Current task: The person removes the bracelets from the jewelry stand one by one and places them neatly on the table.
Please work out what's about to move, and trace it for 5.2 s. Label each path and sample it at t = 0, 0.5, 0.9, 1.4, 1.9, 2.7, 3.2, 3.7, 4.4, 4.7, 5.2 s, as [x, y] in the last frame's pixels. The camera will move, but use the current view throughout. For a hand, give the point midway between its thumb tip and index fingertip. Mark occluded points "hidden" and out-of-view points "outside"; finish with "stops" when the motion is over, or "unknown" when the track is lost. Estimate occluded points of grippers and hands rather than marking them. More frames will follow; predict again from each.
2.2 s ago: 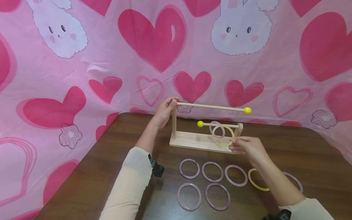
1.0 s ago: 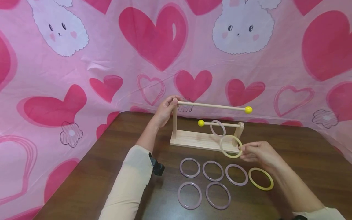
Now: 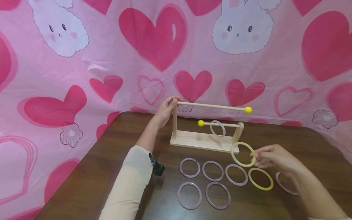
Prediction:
yellow-green bangle: [243, 155] [246, 161] [251, 172] [252, 185] [250, 192] [249, 201] stops
right hand: [256, 158] [261, 164] [265, 174] [265, 183] [264, 189] [262, 195] [261, 197] [261, 196] [260, 197] [260, 195] [255, 189]

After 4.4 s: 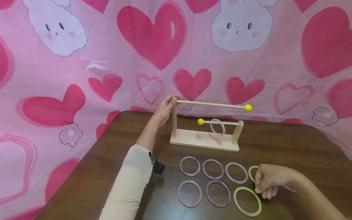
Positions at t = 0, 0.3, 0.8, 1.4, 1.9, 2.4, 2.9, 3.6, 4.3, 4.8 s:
right hand: [260, 195] [260, 193] [255, 187] [240, 167] [235, 147] [231, 137] [228, 135] [226, 134] stops

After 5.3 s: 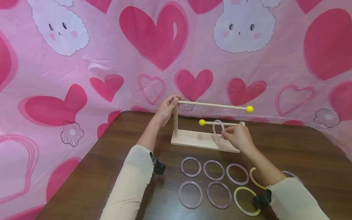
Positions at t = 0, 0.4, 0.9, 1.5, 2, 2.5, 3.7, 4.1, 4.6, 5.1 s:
pale pink bangle: [218, 128] [218, 127] [216, 126] [214, 125] [212, 125] [212, 125] [206, 125] [205, 125] [207, 125] [212, 129]
right hand: [224, 133] [223, 132] [221, 131] [220, 131] [219, 130] [218, 129] [214, 129] [214, 128] [215, 129] [219, 134]

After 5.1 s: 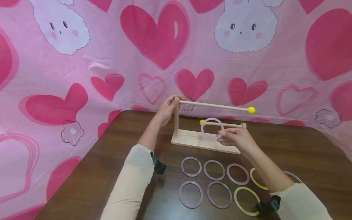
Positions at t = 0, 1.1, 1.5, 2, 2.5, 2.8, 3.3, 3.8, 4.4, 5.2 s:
pale pink bangle: [212, 129] [228, 143] [233, 149] [239, 160] [245, 174] [254, 183] [268, 194] [280, 205] [288, 212] [281, 210]
right hand: [220, 133] [238, 148] [245, 153] [251, 164] [259, 178] [268, 184] [281, 193] [293, 202] [303, 210] [295, 208]

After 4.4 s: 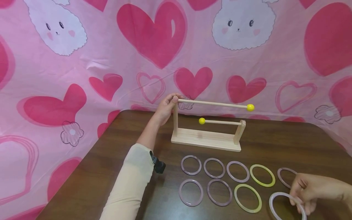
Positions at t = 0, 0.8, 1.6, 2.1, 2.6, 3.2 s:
pale pink bangle: [288, 209] [281, 207] [279, 205] stops
right hand: [302, 207] [295, 205] [297, 204] [294, 200] [288, 174] unknown

